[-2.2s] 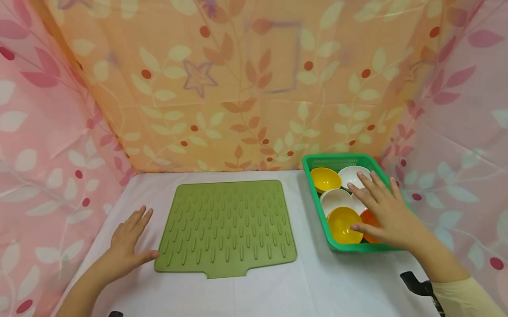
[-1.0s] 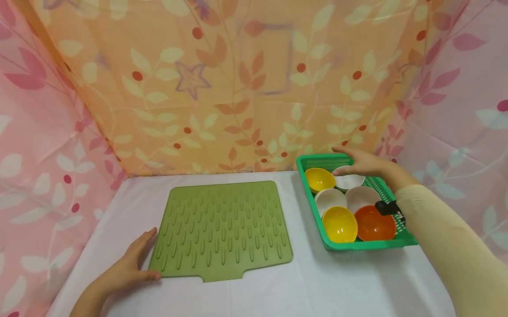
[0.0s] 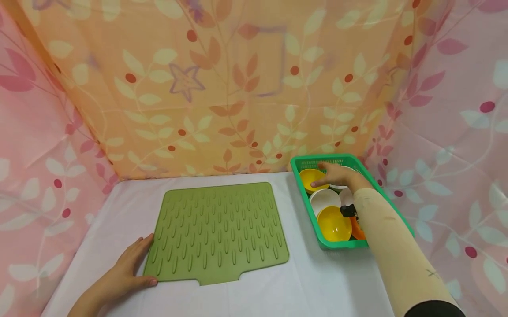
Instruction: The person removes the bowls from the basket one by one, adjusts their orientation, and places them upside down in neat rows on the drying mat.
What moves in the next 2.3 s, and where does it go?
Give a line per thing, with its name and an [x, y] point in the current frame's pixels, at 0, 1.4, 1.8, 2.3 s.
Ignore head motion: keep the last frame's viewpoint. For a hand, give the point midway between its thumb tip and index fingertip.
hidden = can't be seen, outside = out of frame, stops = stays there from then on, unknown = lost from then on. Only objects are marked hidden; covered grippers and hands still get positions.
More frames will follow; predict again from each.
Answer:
small yellow bowl: [312, 180] [312, 176] [319, 166] [324, 159]
right hand: [314, 175] [313, 177] [321, 167] [325, 160]

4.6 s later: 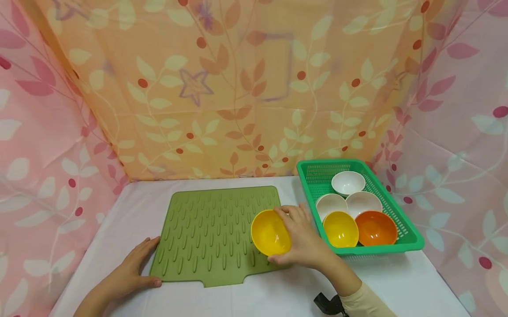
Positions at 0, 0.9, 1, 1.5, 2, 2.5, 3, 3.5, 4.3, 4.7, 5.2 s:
small yellow bowl: [271, 233] [266, 236] [266, 236] [262, 238] [257, 244] [246, 233] [253, 241] [253, 243] [253, 240] [251, 241] [249, 240]
left hand: [158, 260] [201, 228] [211, 231] [239, 243] [243, 247] [237, 241] [241, 251] [244, 253] [239, 242] stops
right hand: [270, 235] [266, 239] [266, 239] [262, 240] [257, 247] [260, 234] [258, 239] stops

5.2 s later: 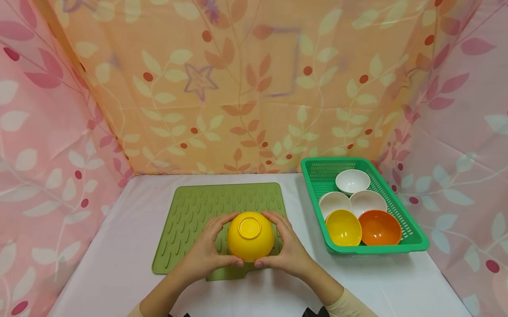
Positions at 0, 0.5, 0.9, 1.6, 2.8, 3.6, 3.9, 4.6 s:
small yellow bowl: [251, 236] [231, 220] [211, 198] [194, 193] [191, 196] stops
left hand: [240, 240] [221, 222] [202, 201] [187, 193] [187, 190] stops
right hand: [257, 238] [237, 220] [217, 199] [199, 193] [196, 196] [202, 182] [223, 162] [304, 142]

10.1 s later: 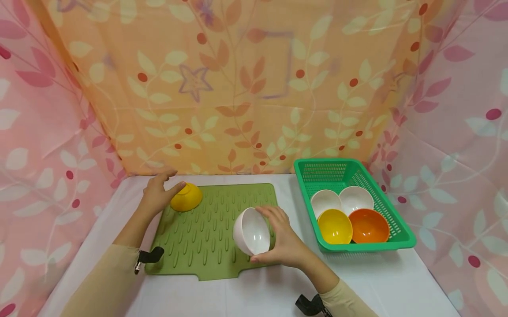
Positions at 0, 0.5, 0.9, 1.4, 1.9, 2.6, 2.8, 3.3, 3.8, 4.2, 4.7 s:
small white bowl: [252, 232] [255, 229] [251, 232] [249, 233] [245, 226] [248, 230] [249, 229] [247, 231] [245, 228] [234, 212] [226, 186]
left hand: [178, 178] [213, 214] [234, 235] [237, 240] [231, 237] [233, 239] [233, 236] [235, 236] [232, 233] [223, 216] [217, 189]
right hand: [251, 235] [253, 233] [249, 236] [248, 239] [257, 223] [253, 230] [253, 228] [253, 230] [252, 228] [242, 212] [232, 188]

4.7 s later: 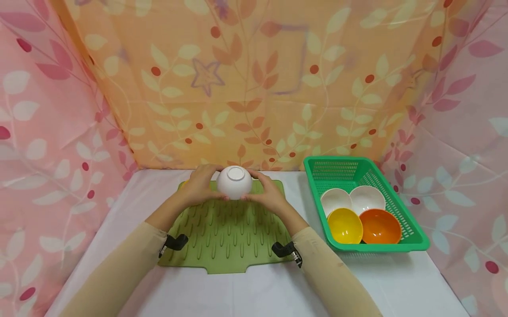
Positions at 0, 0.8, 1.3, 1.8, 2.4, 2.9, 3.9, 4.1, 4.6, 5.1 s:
right hand: [242, 184] [239, 185] [237, 189] [237, 189] [237, 188] [237, 187] [298, 167] [312, 172] [333, 190] [336, 196]

